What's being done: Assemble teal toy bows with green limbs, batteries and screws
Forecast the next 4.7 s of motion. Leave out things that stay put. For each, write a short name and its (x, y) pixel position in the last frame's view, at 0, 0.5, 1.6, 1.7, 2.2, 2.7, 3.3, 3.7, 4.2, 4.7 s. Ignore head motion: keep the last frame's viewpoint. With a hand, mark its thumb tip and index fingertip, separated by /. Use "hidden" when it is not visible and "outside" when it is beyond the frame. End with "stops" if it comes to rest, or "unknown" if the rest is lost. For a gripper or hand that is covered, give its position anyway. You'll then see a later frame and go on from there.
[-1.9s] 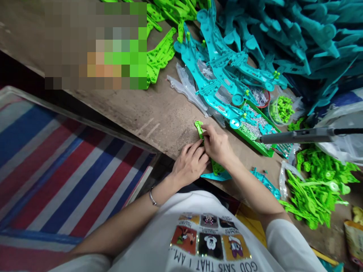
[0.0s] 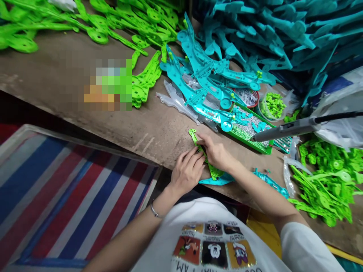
translucent plastic blade: hidden hidden (193, 154) (200, 160) (205, 157) (205, 158) (205, 158) (207, 159) (209, 158) (205, 157)
left hand: (202, 166)/(206, 157) (201, 166)/(206, 158) (187, 150)/(178, 139) (196, 155)/(184, 141) (203, 154)/(188, 132) (202, 154)/(189, 131) (201, 153)/(192, 132) (203, 152)/(194, 132) (205, 153)/(193, 131) (157, 101)/(141, 88)
right hand: (205, 150)/(196, 134) (199, 139)/(195, 136) (233, 150)/(228, 144) (230, 157)/(227, 153) (225, 163)/(220, 160) (224, 163)/(218, 159) (217, 168)/(216, 161) stops

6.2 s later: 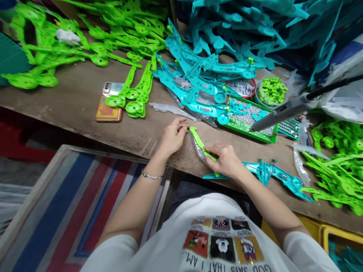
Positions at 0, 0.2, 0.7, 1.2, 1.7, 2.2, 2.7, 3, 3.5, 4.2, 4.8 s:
teal toy bow body: (263, 172) (263, 172) (263, 172) (263, 172) (263, 172) (263, 172) (275, 170) (275, 166) (273, 161) (268, 164) (268, 164)
translucent plastic blade: (199, 150) (199, 150) (199, 150) (199, 150) (199, 150) (207, 153) (207, 150) (209, 149) (216, 147) (222, 153) (225, 149)
smooth green limb cover: (203, 147) (203, 148) (204, 148) (206, 152) (206, 154) (207, 150) (206, 149) (206, 147) (212, 145) (216, 149) (217, 146)
left hand: (185, 127)/(187, 119) (186, 127)/(187, 120) (195, 130)/(190, 120) (195, 131)/(189, 121) (196, 131)/(193, 130) (211, 154)/(208, 149) (216, 159)/(213, 154) (217, 157)/(212, 151) (231, 168)/(225, 160) (211, 133)/(208, 134) (221, 146)/(213, 140)
right hand: (206, 157)/(202, 149) (206, 157)/(202, 149) (207, 157)/(204, 151) (198, 150)/(199, 138) (195, 149)/(195, 147) (196, 146)/(197, 146) (226, 171)/(222, 160) (226, 166)/(223, 160) (228, 163)/(224, 159) (219, 160)/(219, 159) (224, 152)/(227, 154)

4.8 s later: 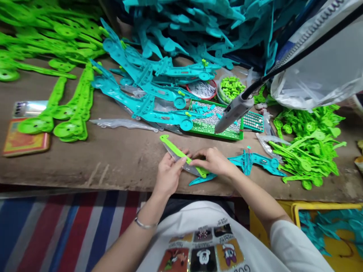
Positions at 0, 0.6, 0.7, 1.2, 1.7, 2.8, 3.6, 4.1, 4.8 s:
grey electric screwdriver: (234, 113) (238, 101) (247, 99) (275, 92) (254, 93) (242, 113) (233, 169) (220, 175) (237, 115)
left hand: (187, 155)/(181, 150) (179, 152)/(172, 143) (194, 143)/(195, 137) (225, 117)/(224, 121) (221, 100)/(222, 101) (187, 157)/(155, 141) (205, 178)/(204, 160) (198, 173)/(201, 160) (212, 178)/(216, 163)
right hand: (191, 161)/(197, 162) (218, 114)/(222, 110) (221, 111)/(225, 110) (243, 96)/(248, 96) (228, 101)/(233, 96) (222, 113)/(225, 112) (204, 169)/(207, 160) (189, 179)/(199, 174) (217, 114)/(222, 111)

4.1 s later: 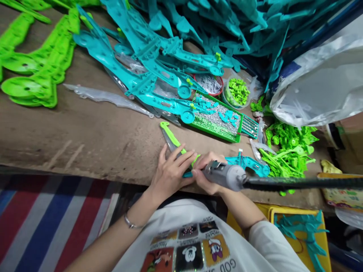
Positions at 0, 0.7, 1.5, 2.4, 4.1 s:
grey electric screwdriver: (223, 175) (245, 119) (252, 122) (231, 133) (180, 101)
left hand: (191, 169)/(197, 156) (203, 176)/(210, 161) (199, 173)/(211, 160) (200, 172)/(210, 161) (207, 179)/(208, 165)
right hand: (186, 175)/(196, 171) (225, 112)/(228, 110) (218, 120)/(223, 114) (196, 133)/(197, 124) (145, 107)/(150, 109)

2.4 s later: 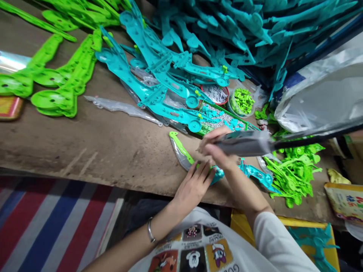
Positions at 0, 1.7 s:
grey electric screwdriver: (238, 144) (190, 112)
left hand: (206, 181)/(215, 169) (212, 187)/(213, 174)
right hand: (205, 144)/(206, 135) (158, 118)/(162, 120)

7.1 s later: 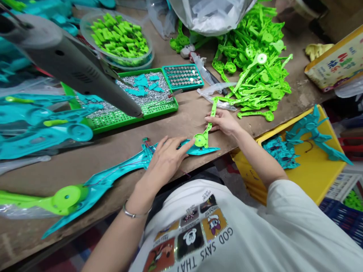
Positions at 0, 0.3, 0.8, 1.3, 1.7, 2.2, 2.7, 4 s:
green ribbed limb half: (210, 123) (211, 125) (200, 128) (200, 128) (200, 128) (200, 128) (196, 139) (192, 139)
thin red wire: hidden hidden (186, 156) (164, 169) (180, 144) (175, 124) (169, 116) (158, 136)
left hand: (187, 153)/(195, 141) (188, 153)/(194, 144) (178, 156)/(185, 145) (138, 185)/(129, 167) (164, 151)/(172, 140) (196, 162)/(203, 154) (201, 161)/(196, 154) (191, 145)/(193, 146)
right hand: (203, 120)/(207, 116) (203, 120)/(212, 122) (200, 141)/(207, 146) (173, 179)/(176, 178) (203, 157)/(197, 153) (209, 130)/(206, 128) (194, 124)/(198, 122) (189, 143)/(189, 140)

